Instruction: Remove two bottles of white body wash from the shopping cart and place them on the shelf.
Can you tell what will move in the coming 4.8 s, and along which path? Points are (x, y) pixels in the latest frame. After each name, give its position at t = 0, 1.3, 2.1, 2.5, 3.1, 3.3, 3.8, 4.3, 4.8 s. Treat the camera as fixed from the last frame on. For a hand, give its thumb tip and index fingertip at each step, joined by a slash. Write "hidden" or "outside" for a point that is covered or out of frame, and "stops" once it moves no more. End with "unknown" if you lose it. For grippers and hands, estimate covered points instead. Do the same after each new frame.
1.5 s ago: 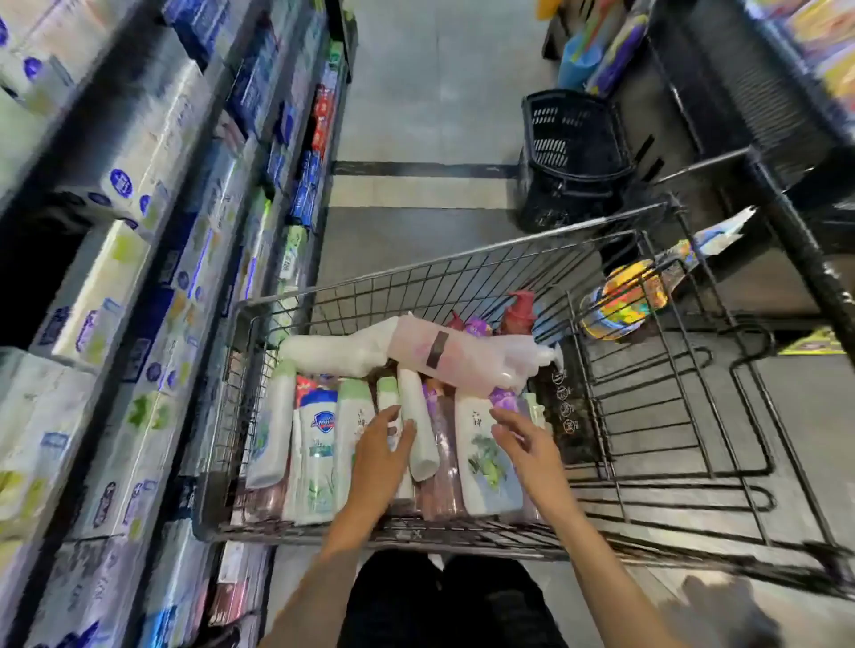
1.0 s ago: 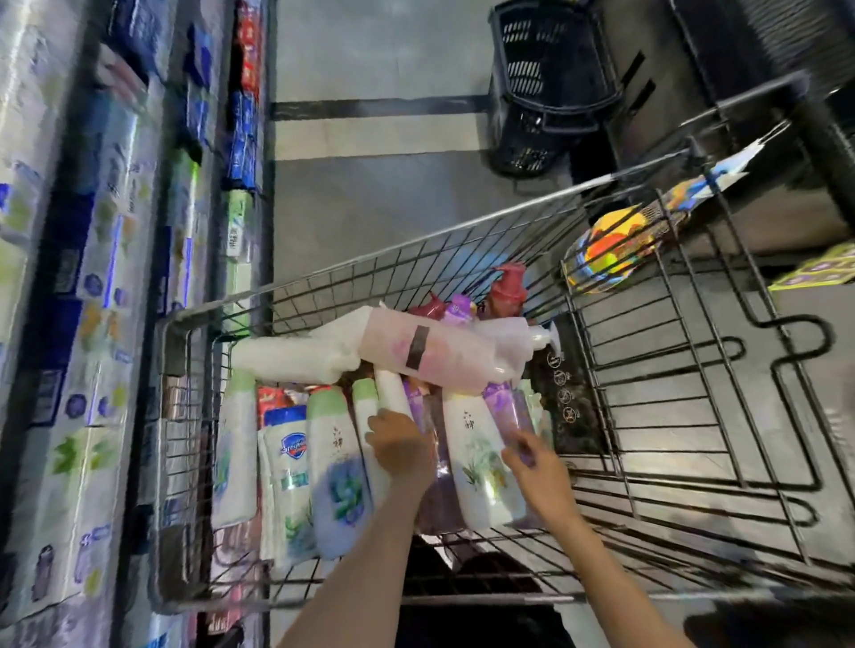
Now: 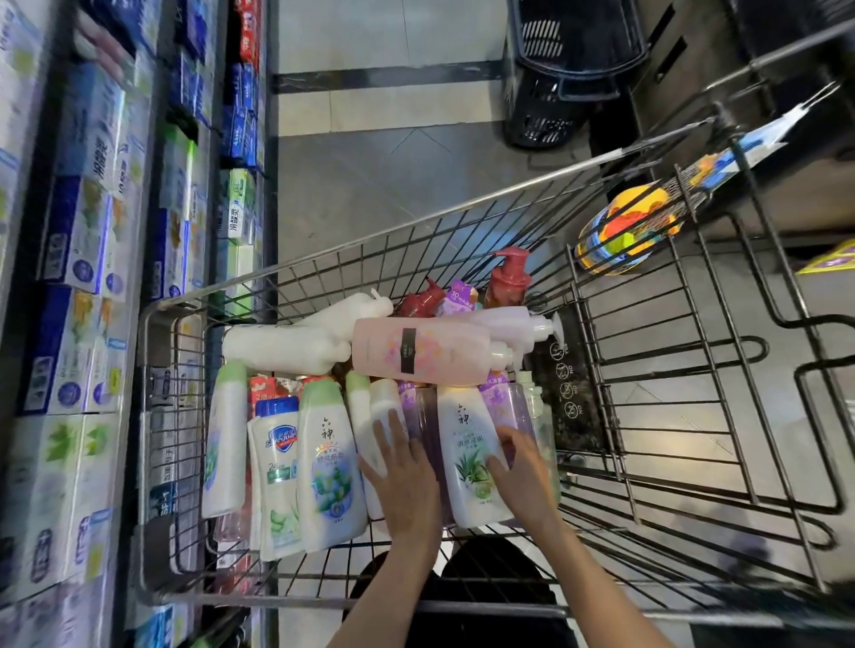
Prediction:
white body wash bottle with aloe label: (389, 425) (372, 444) (331, 473) (318, 470) (318, 467) (321, 465) (330, 468) (340, 482) (250, 601)
white body wash bottle with aloe label: (472, 452) (472, 452) (472, 452) (472, 452) (468, 455) (468, 457) (462, 477) (463, 484) (361, 530)
left hand: (413, 493)/(410, 461) (387, 491)/(336, 438) (327, 457)/(345, 450) (320, 469)/(331, 458) (326, 460)/(334, 449) (328, 457)/(335, 447) (339, 461)/(341, 452) (352, 476)/(347, 456) (266, 600)/(244, 556)
right hand: (487, 456)/(492, 430) (484, 463)/(494, 437) (484, 463)/(492, 439) (455, 452)/(497, 435) (434, 458)/(506, 437) (434, 460)/(503, 440) (432, 478)/(462, 476) (449, 488)/(442, 478) (344, 585)/(337, 517)

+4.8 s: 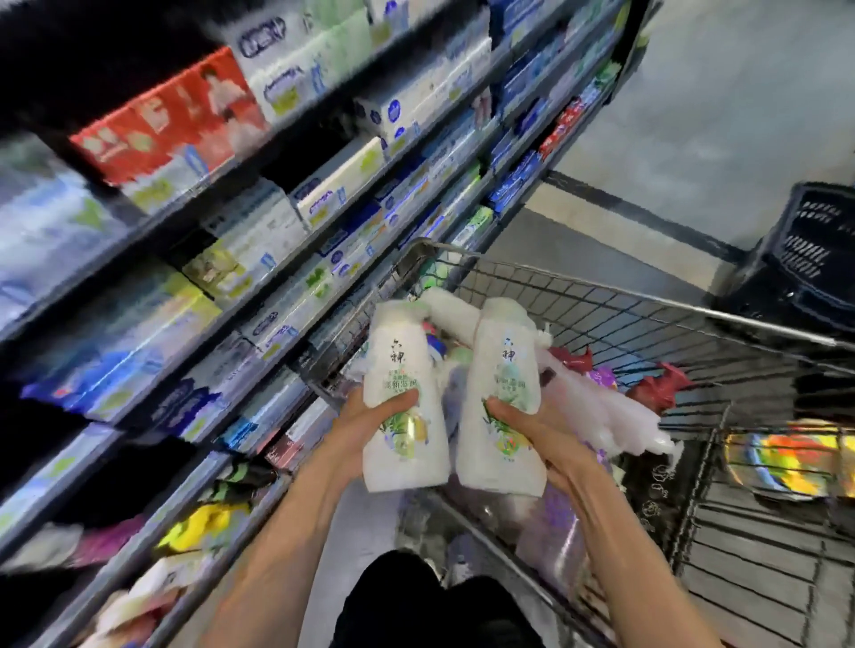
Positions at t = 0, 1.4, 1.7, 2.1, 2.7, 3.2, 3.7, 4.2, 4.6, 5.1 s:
white body wash bottle with aloe label: (402, 398) outside outside outside outside outside outside outside stops
white body wash bottle with aloe label: (502, 398) outside outside outside outside outside outside outside outside outside
left hand: (417, 400)/(407, 380) outside outside outside outside outside outside outside outside outside
right hand: (483, 409)/(483, 391) outside outside outside outside outside outside outside outside outside

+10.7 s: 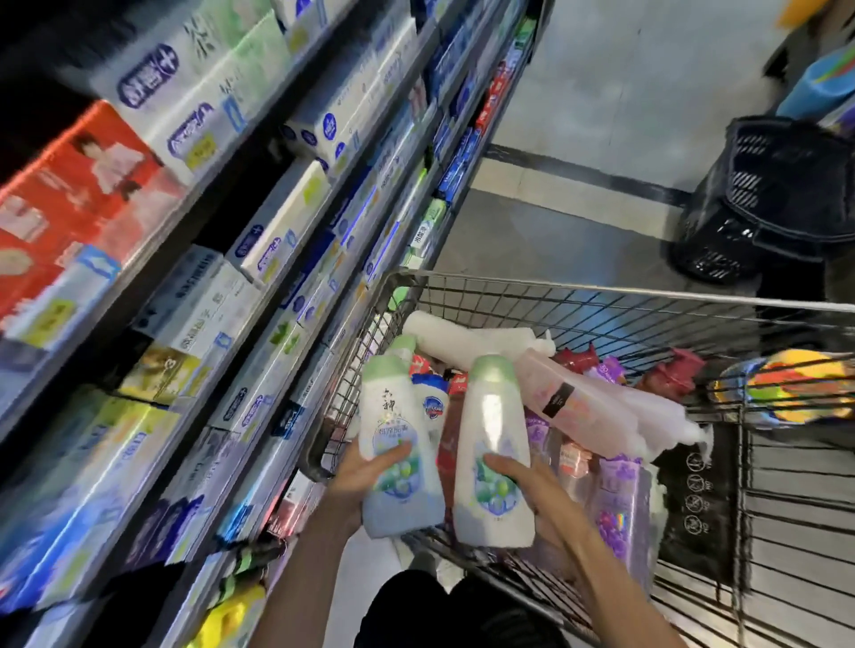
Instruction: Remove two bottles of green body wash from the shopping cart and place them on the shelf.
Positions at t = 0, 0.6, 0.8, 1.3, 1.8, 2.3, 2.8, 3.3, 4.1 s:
green-capped body wash bottle: (397, 448) outside outside outside outside outside outside outside outside
green-capped body wash bottle: (493, 453) (322, 554) outside outside outside outside outside outside outside
left hand: (410, 451)/(406, 438) outside/(217, 632) outside outside outside outside outside outside outside
right hand: (483, 462)/(483, 443) (287, 616)/(298, 559) outside outside outside outside outside outside outside

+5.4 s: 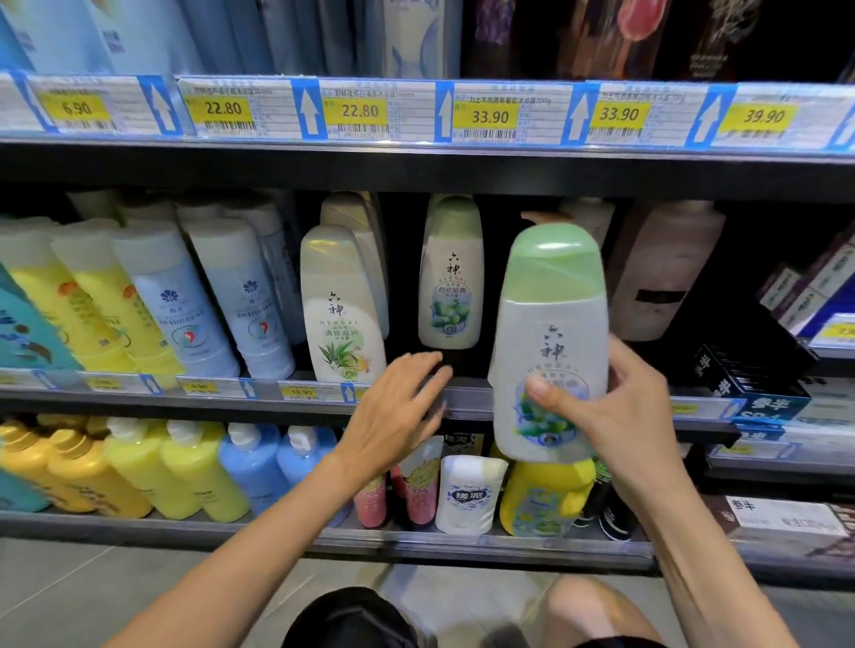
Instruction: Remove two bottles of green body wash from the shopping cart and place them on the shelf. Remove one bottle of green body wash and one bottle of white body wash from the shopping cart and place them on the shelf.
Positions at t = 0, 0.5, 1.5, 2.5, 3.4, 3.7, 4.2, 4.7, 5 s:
green-capped body wash bottle: (550, 345) (444, 305) (450, 300) (452, 295) (467, 301) (467, 301) (467, 301) hidden hidden
left hand: (445, 394)/(444, 363) (416, 415)/(423, 382) (413, 413)/(422, 380) (411, 412)/(419, 385) (725, 209)/(690, 190) unknown
right hand: (526, 385)/(543, 338) (427, 331)/(456, 311) (452, 342)/(461, 347) (465, 348)/(462, 349) outside unknown

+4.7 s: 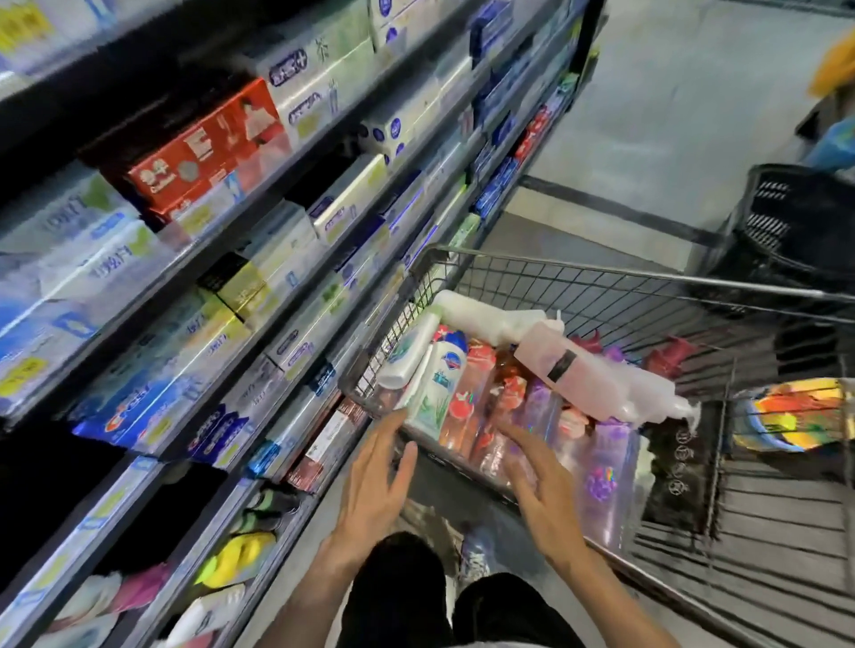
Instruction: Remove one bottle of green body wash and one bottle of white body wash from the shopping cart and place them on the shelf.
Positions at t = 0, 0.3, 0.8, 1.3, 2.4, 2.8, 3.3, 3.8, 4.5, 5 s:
green-capped body wash bottle: (407, 351) (407, 351) (412, 351) (414, 359) (454, 395) (457, 383) (482, 381) (449, 409) outside outside
white Safeguard bottle with blue cap: (437, 385) (437, 385) (438, 381) (456, 401) (513, 433) (515, 428) (548, 425) (547, 443) outside outside
left hand: (416, 444)/(412, 410) (410, 372)/(406, 353) (397, 352)/(390, 358) (412, 358)/(396, 366) (461, 401)/(458, 395) (463, 395)/(465, 386) (498, 378)/(492, 373) (471, 413)/(457, 396) outside outside
right hand: (504, 454)/(494, 426) (485, 388)/(480, 371) (425, 372)/(443, 374) (431, 386)/(448, 384) (485, 410)/(501, 421) (499, 397)/(506, 406) (534, 400)/(543, 392) (529, 432)/(532, 411) outside outside

